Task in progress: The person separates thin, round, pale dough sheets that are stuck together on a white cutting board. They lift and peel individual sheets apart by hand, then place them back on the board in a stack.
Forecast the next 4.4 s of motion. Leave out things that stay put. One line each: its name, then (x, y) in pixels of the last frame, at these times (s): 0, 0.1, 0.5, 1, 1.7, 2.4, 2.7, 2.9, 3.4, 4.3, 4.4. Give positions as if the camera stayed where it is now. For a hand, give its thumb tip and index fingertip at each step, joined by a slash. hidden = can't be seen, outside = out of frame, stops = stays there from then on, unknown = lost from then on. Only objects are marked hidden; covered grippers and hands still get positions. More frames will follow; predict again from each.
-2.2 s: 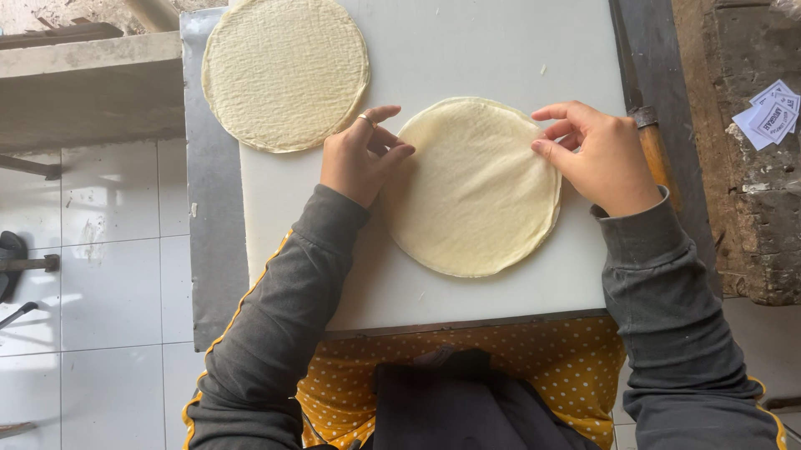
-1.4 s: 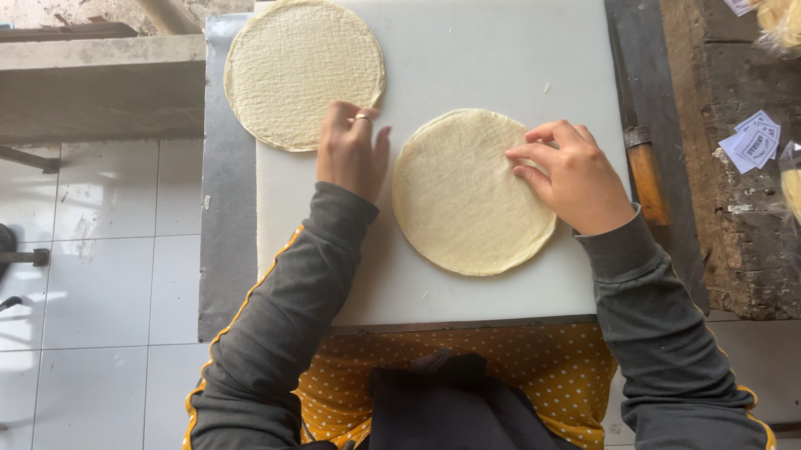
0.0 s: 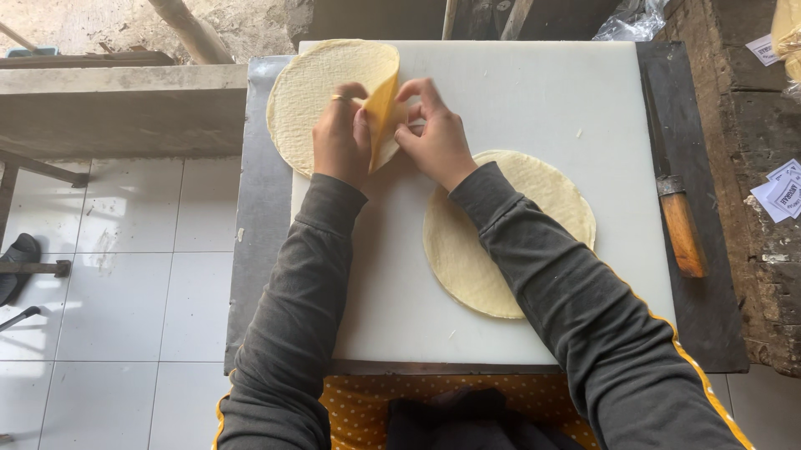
stack of round dough sheets: (335, 100) (334, 99) (328, 93) (306, 139) outside (433, 225) (510, 180) (546, 168) (518, 169) (493, 174) (492, 173)
stack of round dough sheets: hidden hidden (383, 134) (380, 138) (447, 91) (349, 131) stops
left hand: (363, 113)/(362, 104) (367, 119)/(373, 115) (362, 126)/(368, 116) (300, 135)/(294, 105) (10, 447)/outside (382, 239)/(386, 173) (380, 171)/(410, 146) (430, 196)/(425, 187) (464, 220)/(463, 189) (475, 235)/(467, 214) (476, 235)/(466, 216)
right hand: (403, 127)/(404, 102) (395, 130)/(380, 121) (396, 141)/(374, 120) (386, 142)/(368, 114) (427, 76)/(411, 39) (510, 202)/(462, 157) (561, 168)/(561, 143) (581, 156)/(586, 128) (551, 180)/(549, 152) (495, 234)/(501, 229) (496, 232)/(502, 228)

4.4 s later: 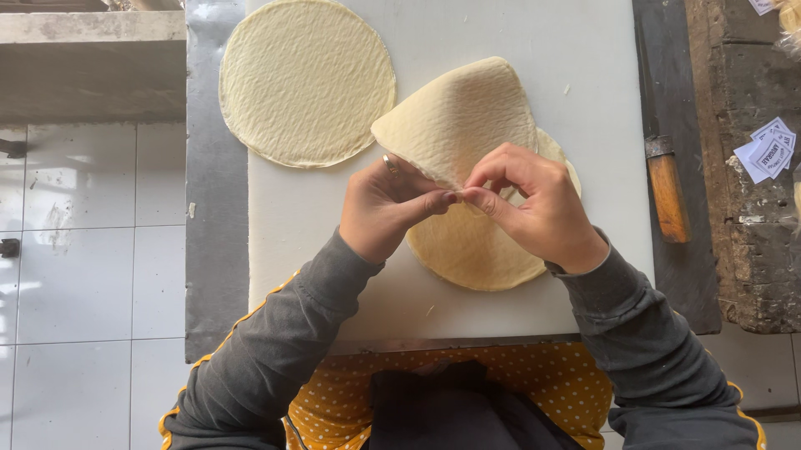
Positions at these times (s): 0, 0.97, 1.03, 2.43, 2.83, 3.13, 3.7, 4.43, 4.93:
stack of round dough sheets: (459, 126) (459, 122) (458, 123) (469, 119) (470, 138) (466, 150) (458, 181) (458, 207) (453, 224)
thin round dough sheet: hidden hidden hidden (463, 153) (475, 159) (479, 154) (494, 186) (501, 199) (507, 205)
left hand: (445, 197)/(434, 176) (448, 201)/(442, 176) (449, 201)/(441, 180) (439, 180)/(428, 173) (431, 194)/(400, 103) (441, 193)/(412, 124) (429, 182)/(415, 145) (441, 196)/(451, 180) (450, 209)/(471, 173)
right hand: (465, 193)/(472, 189) (466, 181)/(478, 173) (466, 180)/(478, 170) (472, 159)/(483, 152) (497, 154)/(479, 134) (474, 165)/(474, 151) (488, 165)/(476, 158) (520, 188)/(497, 187) (513, 209)/(494, 196)

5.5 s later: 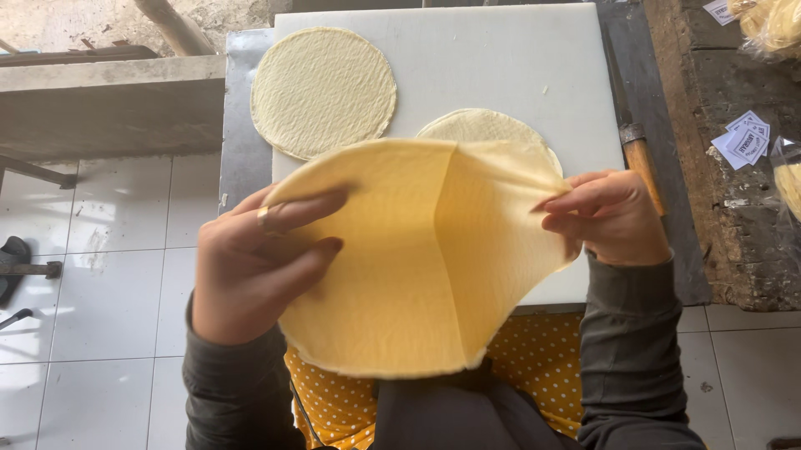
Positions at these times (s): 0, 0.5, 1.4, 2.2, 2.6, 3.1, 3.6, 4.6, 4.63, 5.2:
stack of round dough sheets: (376, 256) (292, 291) (283, 290) (337, 328) (353, 317) (347, 322) (241, 226) (284, 229) stops
thin round dough sheet: (503, 231) (486, 260) (479, 286) (474, 356) (494, 361) (492, 332) (567, 351) (470, 304) (466, 301) (512, 235)
left hand: (332, 251)/(336, 199) (211, 305)/(191, 245) (206, 386)/(210, 365) (243, 347)/(252, 288) (246, 314)/(247, 244) (246, 290)/(250, 218) (213, 229)/(198, 167) (466, 283)/(434, 214) (466, 277)/(433, 210) (460, 236)/(409, 187)
right hand: (550, 222)/(545, 207) (546, 249)/(543, 229) (565, 326)/(529, 249) (601, 310)/(542, 275) (554, 301)/(462, 309) (526, 318)/(512, 294) (590, 342)/(585, 325) (524, 292)/(510, 278) (527, 281)/(516, 266) (564, 201)/(563, 167)

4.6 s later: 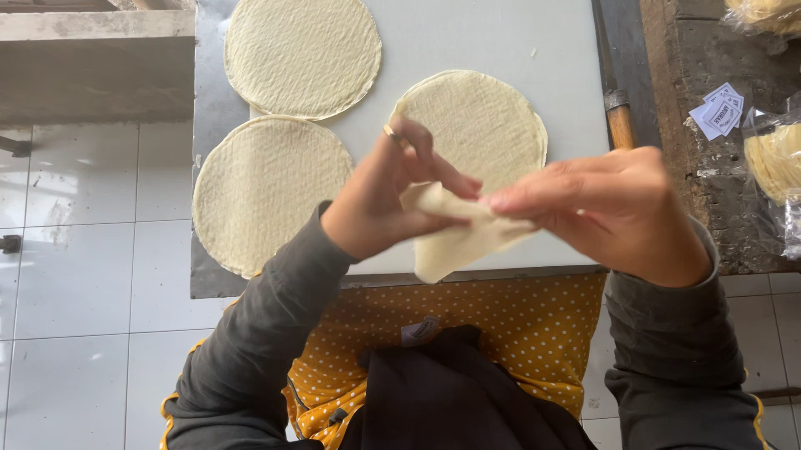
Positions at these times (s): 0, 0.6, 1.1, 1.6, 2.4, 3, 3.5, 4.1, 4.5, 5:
stack of round dough sheets: (274, 195) (274, 195) (274, 195) (274, 195) (274, 195) (267, 204) (280, 215) (354, 53) (372, 59) (377, 57)
thin round dough sheet: (461, 230) (515, 153) (470, 118) (466, 112) (456, 133) stops
left hand: (458, 220)/(425, 152) (453, 177)/(402, 122) (402, 115)/(384, 92) (392, 106)/(375, 84) (423, 159)/(412, 99) (307, 153)/(263, 127) (264, 168)/(245, 148) (323, 61)/(327, 61) (353, 85)/(362, 79) (385, 109)/(390, 113)
right hand: (520, 217)/(509, 201) (555, 144)/(555, 110) (490, 91)/(481, 50) (512, 91)/(506, 60) (437, 181)/(419, 115) (438, 177)/(430, 113) (378, 217)/(364, 174) (407, 94)/(397, 64) (412, 94)/(405, 69) (409, 96)/(410, 78)

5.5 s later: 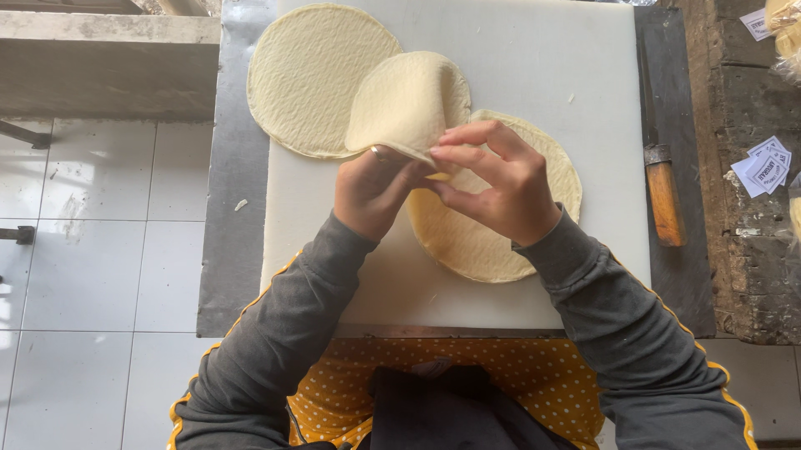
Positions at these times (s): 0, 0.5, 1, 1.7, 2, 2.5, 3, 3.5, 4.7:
stack of round dough sheets: (407, 106) (399, 120) (270, 124) (360, 170) (420, 120) (434, 119) (421, 129) (427, 126) (424, 123)
left hand: (417, 168)/(422, 157) (384, 113)/(319, 92) (204, 63)/(209, 69) (297, 104)/(305, 77) (299, 114)/(355, 80) (419, 170)/(385, 87) (425, 169)/(353, 64) (437, 176)/(368, 71) (431, 170)/(370, 81)
right hand: (433, 177)/(440, 151) (477, 118)/(470, 103) (450, 169)/(465, 108) (454, 187)/(424, 124) (472, 158)/(496, 96) (500, 138)/(511, 107) (456, 185)/(480, 154) (459, 173)/(450, 165) (457, 169)/(460, 162)

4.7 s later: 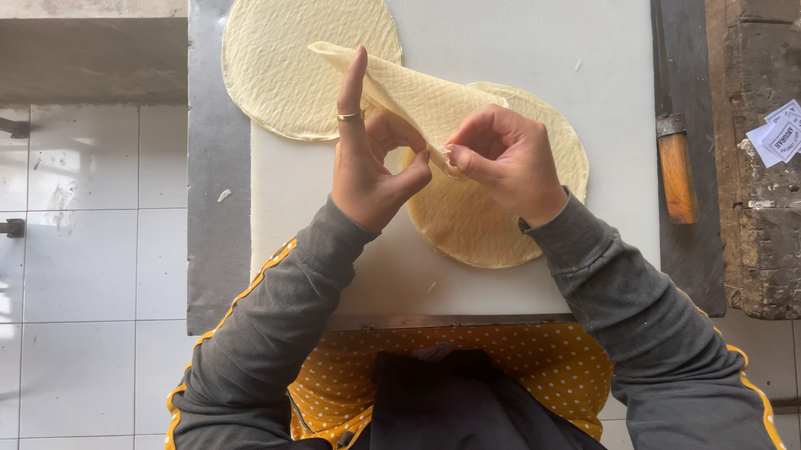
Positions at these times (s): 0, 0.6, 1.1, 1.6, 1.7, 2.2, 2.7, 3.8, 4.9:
stack of round dough sheets: (413, 103) (410, 103) (419, 96) (468, 20) (467, 19) (461, 25) (469, 24) (498, 55) (516, 58)
thin round dough sheet: hidden hidden hidden hidden hidden hidden hidden (542, 74) (644, 73)
left hand: (424, 153)/(353, 59) (428, 150)/(357, 67) (435, 113)/(386, 39) (514, 59)/(515, 22) (507, 64)/(516, 51) (509, 55)/(491, 53) (499, 53)/(496, 49) (493, 50)/(498, 44) outside
right hand: (452, 151)/(454, 142) (447, 143)/(453, 136) (457, 130)/(455, 119) (530, 54)/(542, 47) (526, 63)/(526, 55) (518, 58)/(524, 58) (520, 56)/(531, 56) (558, 50)/(547, 28) outside

